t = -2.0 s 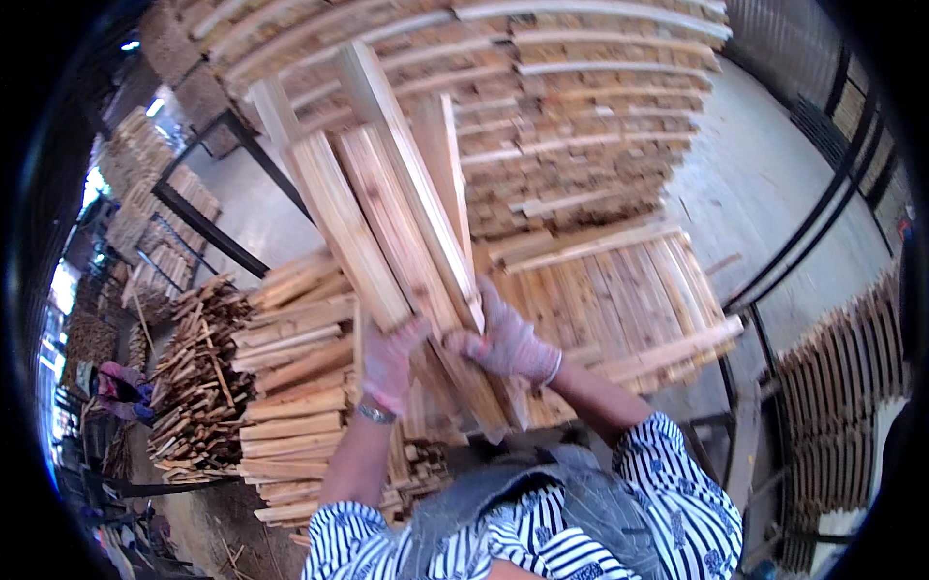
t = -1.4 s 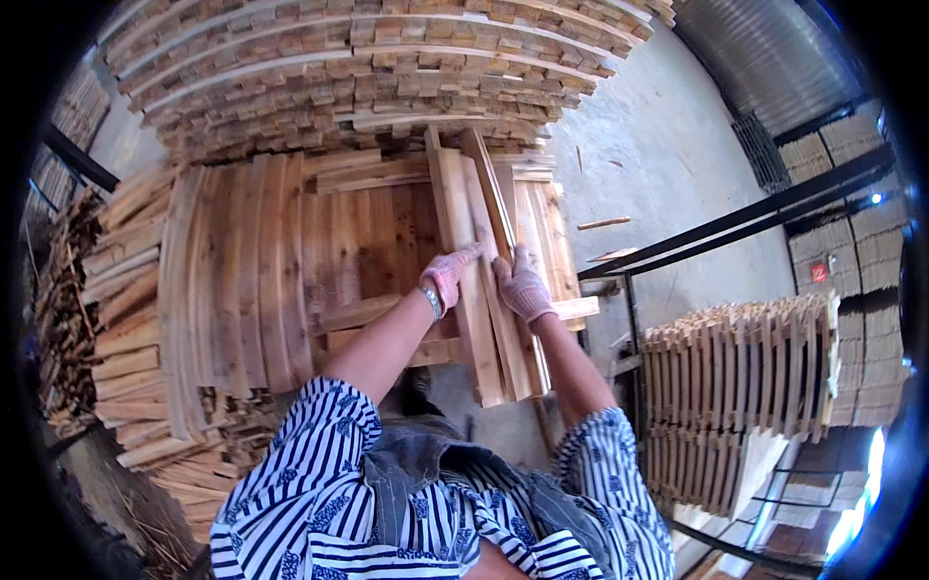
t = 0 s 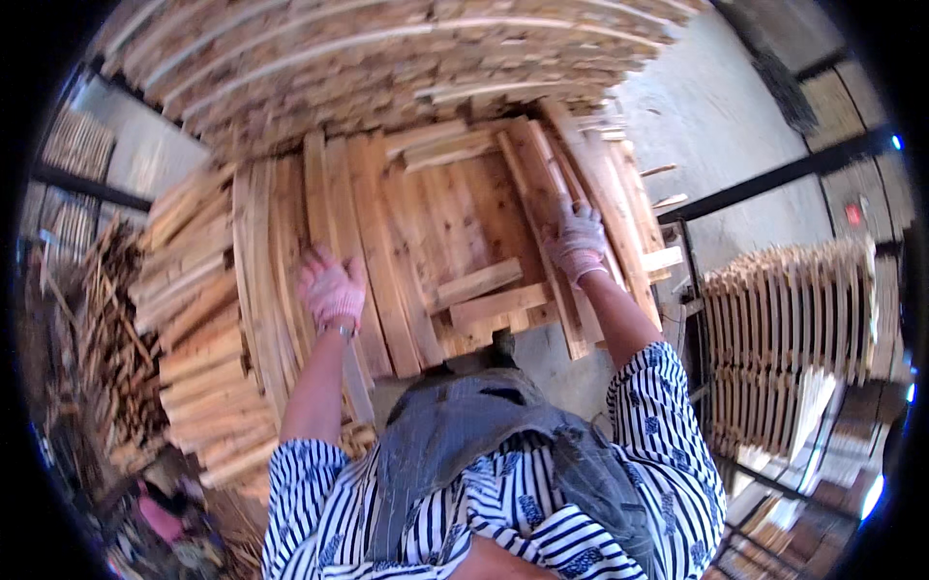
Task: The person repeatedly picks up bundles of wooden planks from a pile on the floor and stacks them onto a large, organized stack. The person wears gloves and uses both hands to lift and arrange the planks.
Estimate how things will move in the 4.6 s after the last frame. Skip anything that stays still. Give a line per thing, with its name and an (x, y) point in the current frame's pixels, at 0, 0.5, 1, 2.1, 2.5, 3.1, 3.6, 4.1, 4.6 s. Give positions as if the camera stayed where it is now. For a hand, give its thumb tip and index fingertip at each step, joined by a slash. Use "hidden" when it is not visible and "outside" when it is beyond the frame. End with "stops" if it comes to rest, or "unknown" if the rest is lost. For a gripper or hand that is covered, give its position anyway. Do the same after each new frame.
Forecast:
bundle of wooden planks: (572, 225) (572, 223) (551, 231) (593, 229) (593, 229) (587, 225) (593, 221) (586, 217) (563, 226)
left hand: (351, 261)/(313, 245) (512, 234)/(493, 218) (492, 204)/(455, 197) (403, 238)/(371, 213) (399, 220)/(365, 206) (408, 247)/(380, 214) (401, 243)/(380, 216) (523, 224)/(503, 202) (577, 225)/(559, 218)
right hand: (549, 230)/(564, 196) (558, 224)/(565, 193) (548, 231)/(559, 190) (410, 240)/(420, 208) (381, 245)/(389, 214) (575, 249)/(575, 218) (414, 225)/(424, 210) (598, 231)/(614, 223) (591, 240)/(594, 233)

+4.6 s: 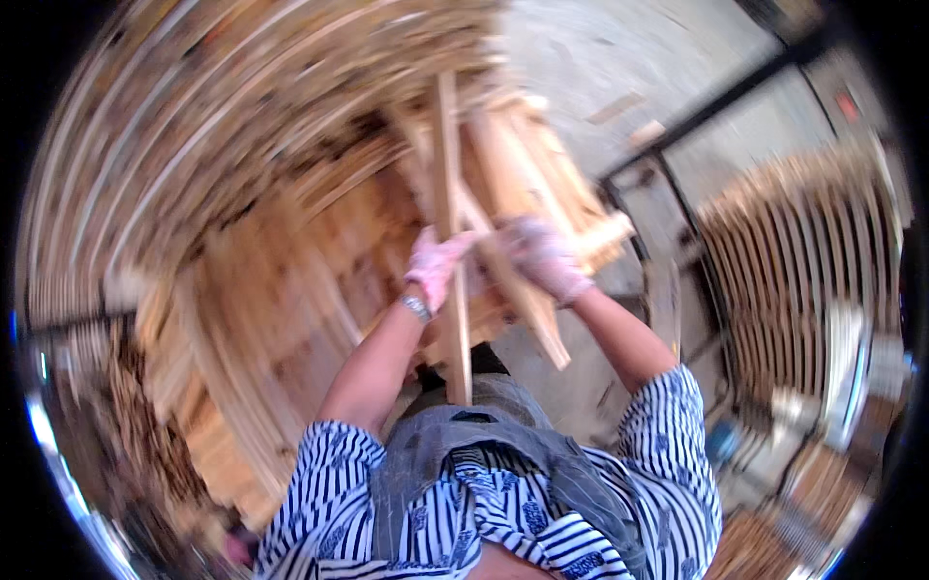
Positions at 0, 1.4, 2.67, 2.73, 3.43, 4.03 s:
bundle of wooden planks: (467, 232) (324, 300) hidden hidden hidden hidden
bundle of wooden planks: hidden hidden (278, 481) (279, 482) (303, 511) (295, 533)
left hand: (474, 232)/(461, 224) (291, 334)/(281, 343) (284, 486)/(302, 474) (286, 489)/(304, 479) (324, 528)/(325, 515) (313, 545)/(315, 530)
right hand: (495, 245)/(504, 231) (357, 246)/(360, 244) (297, 447)/(301, 430) (310, 459)/(312, 440) (305, 509)/(312, 491) (314, 553)/(297, 518)

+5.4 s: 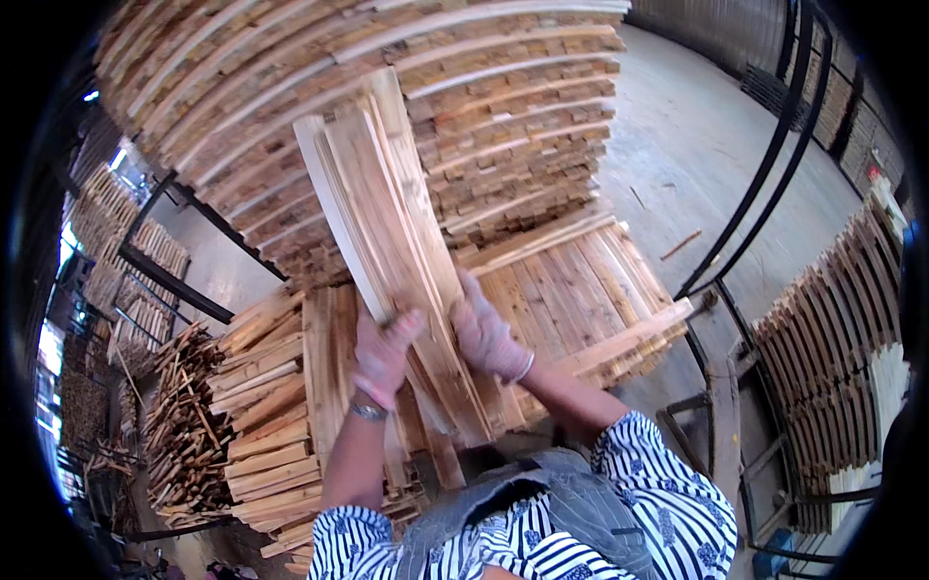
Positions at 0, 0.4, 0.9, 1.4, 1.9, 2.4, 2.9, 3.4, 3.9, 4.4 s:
bundle of wooden planks: (399, 254) (559, 311) (546, 316) (552, 325) (550, 323) (542, 319) (529, 323) (501, 341) (494, 341) (513, 325)
left hand: (419, 316)/(398, 288) (547, 282)/(537, 270) (526, 279)/(495, 305) (496, 332)/(470, 308) (492, 341)/(474, 310) (488, 333)/(463, 310) (478, 348)/(450, 325) (470, 356)/(449, 322) (477, 361)/(445, 326) (456, 362)/(439, 323)
right hand: (455, 308)/(460, 271) (597, 276)/(598, 279) (565, 307)/(585, 275) (566, 310)/(580, 297) (556, 321)/(576, 301) (537, 313)/(556, 286) (519, 324)/(537, 295) (494, 334)/(510, 317) (497, 319)/(511, 319) (540, 316)/(533, 298)

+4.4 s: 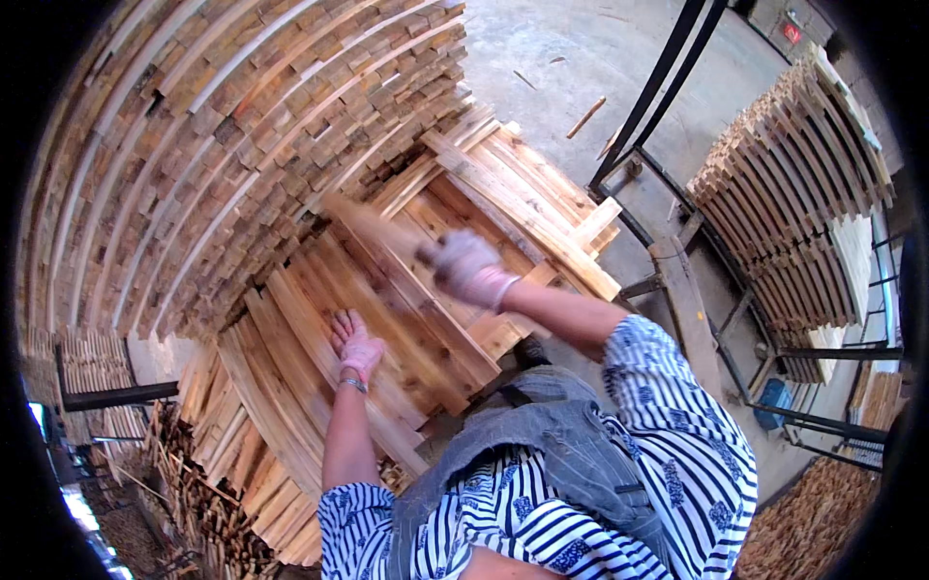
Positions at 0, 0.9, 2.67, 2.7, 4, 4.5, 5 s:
bundle of wooden planks: (421, 283) (413, 306) (358, 373) (353, 372) (334, 406) stops
left hand: (380, 342)/(347, 308) (392, 343)/(354, 310) (377, 514)/(355, 507) (384, 528)/(365, 522) (395, 568)/(400, 552) (393, 567)/(398, 552) (440, 554)/(435, 540)
right hand: (441, 275)/(427, 257) (521, 238)/(505, 214) (333, 365)/(316, 345) (331, 370)/(313, 352) (413, 557)/(415, 533) (378, 560)/(380, 544) (427, 559)/(432, 531)

